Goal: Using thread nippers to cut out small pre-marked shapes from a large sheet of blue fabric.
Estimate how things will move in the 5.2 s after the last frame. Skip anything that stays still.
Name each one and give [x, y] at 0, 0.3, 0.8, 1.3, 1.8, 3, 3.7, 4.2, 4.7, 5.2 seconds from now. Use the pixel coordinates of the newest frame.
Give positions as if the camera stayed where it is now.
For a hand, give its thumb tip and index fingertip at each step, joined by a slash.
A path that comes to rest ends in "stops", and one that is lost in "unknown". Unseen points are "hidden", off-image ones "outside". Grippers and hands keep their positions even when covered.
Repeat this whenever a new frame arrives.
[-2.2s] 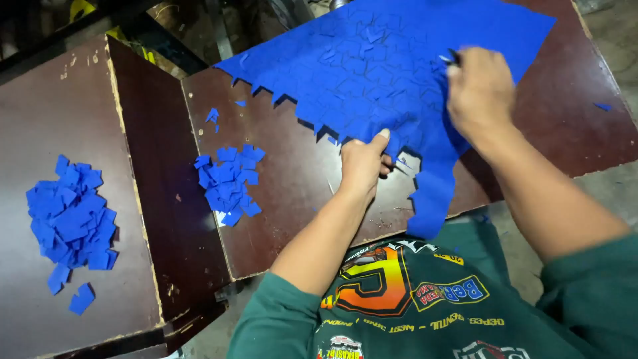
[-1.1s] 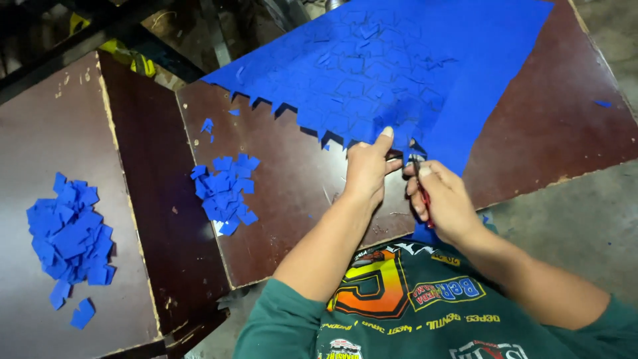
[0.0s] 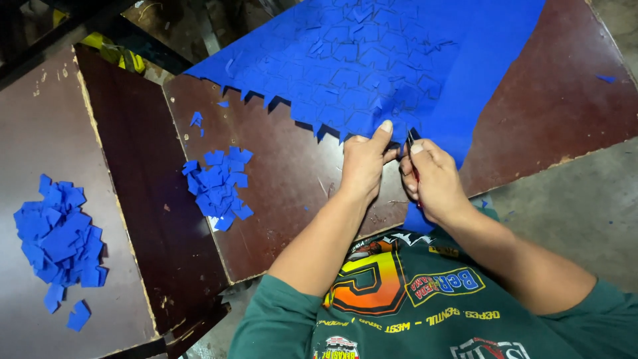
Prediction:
large blue fabric sheet: [389, 58] [392, 59] [401, 56] [403, 50] [406, 51] [406, 62] [367, 69] [371, 60] [396, 81] [387, 85]
red-handled thread nippers: [414, 160] [419, 167] [429, 168] [426, 163] [422, 165] [421, 167] [397, 42] [392, 45] [371, 44] [349, 44]
left hand: [386, 129]/[386, 130] [391, 128]/[395, 149] [410, 133]/[410, 152] [403, 124]/[407, 142] [403, 125]/[404, 144] [404, 132]/[406, 150] [395, 147]/[391, 165] [403, 137]/[377, 144] [413, 190]/[390, 202] [419, 201]/[408, 208]
right hand: [414, 146]/[399, 157] [417, 148]/[404, 159] [429, 148]/[416, 156] [425, 144]/[414, 157] [421, 142]/[410, 161] [420, 146]/[411, 164] [394, 55]/[404, 36] [390, 58]/[393, 37] outside [357, 40]/[356, 44]

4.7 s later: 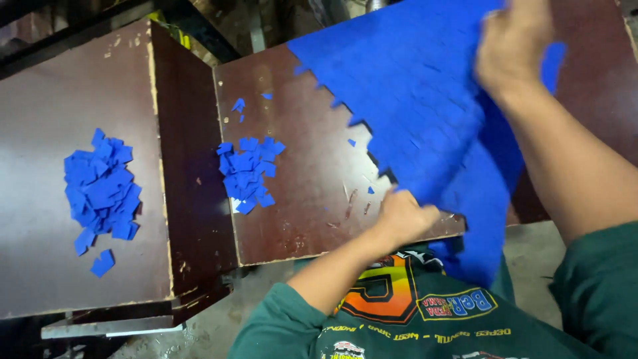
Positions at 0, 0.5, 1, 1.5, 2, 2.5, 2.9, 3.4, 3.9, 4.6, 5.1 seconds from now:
large blue fabric sheet: [439, 105] [429, 107] [404, 94] [421, 100] [412, 89] [421, 87] [406, 82] [401, 77] [429, 72] [432, 84] [426, 86]
red-handled thread nippers: [419, 66] [399, 62] [382, 71] [450, 108] [429, 96] [474, 127] [447, 99] [434, 91] [454, 101] [483, 117] [489, 108]
left hand: [434, 210]/[410, 217] [439, 222]/[426, 227] [434, 188]/[427, 204] [429, 176]/[426, 195] [433, 164]/[429, 174] [425, 154]/[425, 161] [435, 159]/[427, 185] [438, 144]/[447, 164] [440, 147]/[447, 168] [439, 187]/[449, 150] [446, 181]/[452, 162]
right hand: [500, 16]/[501, 9] [407, 60]/[406, 63] [385, 67]/[362, 42] [448, 105]/[446, 86] [430, 92]/[418, 75] [461, 132]/[467, 112] [445, 102]/[437, 80] [431, 91]/[420, 72] [498, 143]/[487, 134] [474, 125]/[488, 95] [477, 119]/[490, 87]

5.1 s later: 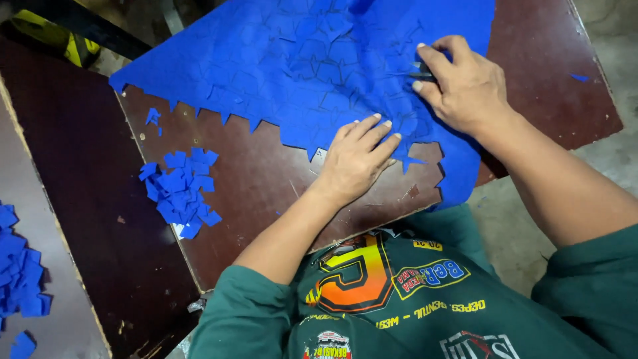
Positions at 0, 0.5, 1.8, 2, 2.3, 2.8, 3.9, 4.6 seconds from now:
large blue fabric sheet: [354, 58] [347, 53] [362, 52] [362, 51] [367, 54] [365, 50] [374, 52] [378, 46]
red-handled thread nippers: [425, 72] [415, 60] [448, 79] [445, 183] [426, 197] [426, 171] [430, 172] [422, 178]
left hand: [396, 159]/[397, 139] [396, 163]/[397, 143] [388, 150]/[385, 156] [390, 147]/[391, 148] [398, 143]/[393, 147] [385, 142]/[394, 140] [402, 145]/[399, 129] [405, 144]/[398, 118]
right hand: [415, 85]/[422, 48] [409, 72]/[411, 37] [450, 90]/[447, 65] [441, 161]/[425, 157] [425, 176]/[407, 186] [426, 149]/[411, 152] [429, 151]/[412, 152] [424, 154]/[407, 172]

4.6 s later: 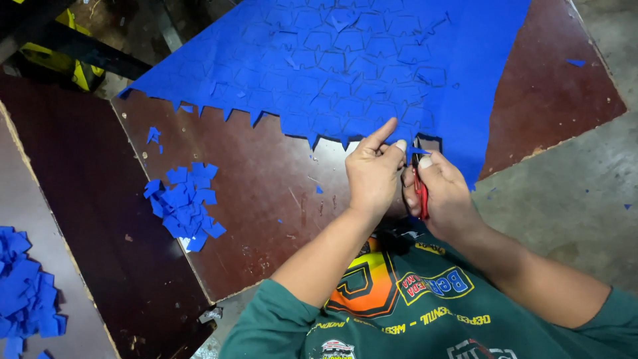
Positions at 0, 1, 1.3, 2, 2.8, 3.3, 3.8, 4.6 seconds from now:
left hand: [401, 146]/[392, 121] [406, 134]/[399, 112] [409, 136]/[401, 114] [411, 139]/[403, 114] [412, 141]/[405, 113] [408, 139]/[405, 120] [404, 141]/[399, 115] [404, 141]/[398, 118]
right hand: [420, 156]/[404, 175] [422, 150]/[410, 165] [420, 149]/[410, 165] [421, 148]/[410, 168] [419, 147]/[410, 166] [418, 147]/[408, 165] stops

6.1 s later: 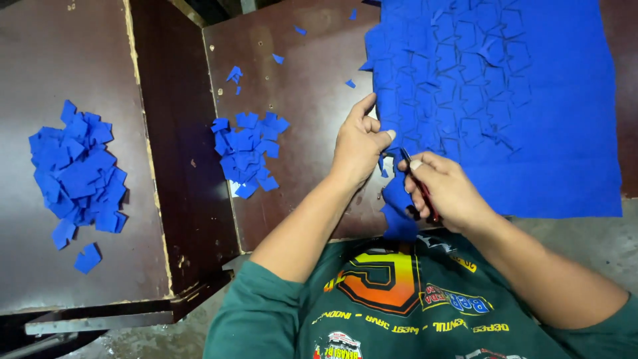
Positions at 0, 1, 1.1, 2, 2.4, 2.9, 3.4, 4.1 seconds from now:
large blue fabric sheet: [478, 90] [472, 95] [473, 96] [467, 90] [468, 92] [466, 90] stops
red-handled thread nippers: [419, 184] [407, 182] [405, 183] [400, 175] stops
left hand: [389, 135]/[372, 99] [383, 132]/[378, 113] [383, 132]/[378, 110] [384, 129]/[373, 112] stops
right hand: [414, 161]/[400, 166] [404, 161]/[389, 166] [402, 161]/[386, 169] [400, 154]/[384, 161] [396, 156]/[382, 167] [398, 154]/[382, 167] [399, 154]/[384, 164] [397, 153]/[382, 162]

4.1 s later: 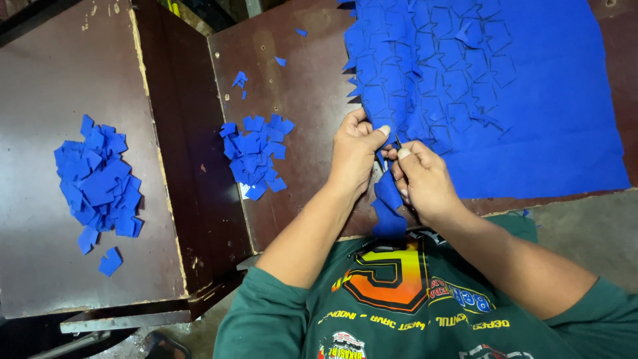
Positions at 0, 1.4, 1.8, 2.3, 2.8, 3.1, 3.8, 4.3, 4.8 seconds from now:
large blue fabric sheet: [469, 80] [462, 78] [462, 77] [459, 78] [457, 77] [460, 74] [490, 105] [478, 110] [462, 97]
red-handled thread nippers: [403, 170] [399, 161] [398, 160] [395, 158] [394, 156] [401, 156] [468, 153] [402, 133] [391, 148]
left hand: [388, 128]/[377, 111] [384, 132]/[368, 114] [382, 134]/[370, 118] [382, 135]/[373, 129] [384, 138]/[376, 134] [382, 138]/[373, 133] [394, 112]/[398, 114] [373, 112]/[374, 115] [358, 128]/[358, 121]
right hand: [402, 148]/[389, 158] [399, 145]/[386, 154] [396, 142]/[387, 161] [392, 141]/[384, 155] [393, 139]/[383, 152] [403, 146]/[391, 154] [450, 151]/[458, 144] [403, 121]/[391, 109] [384, 130]/[373, 130]

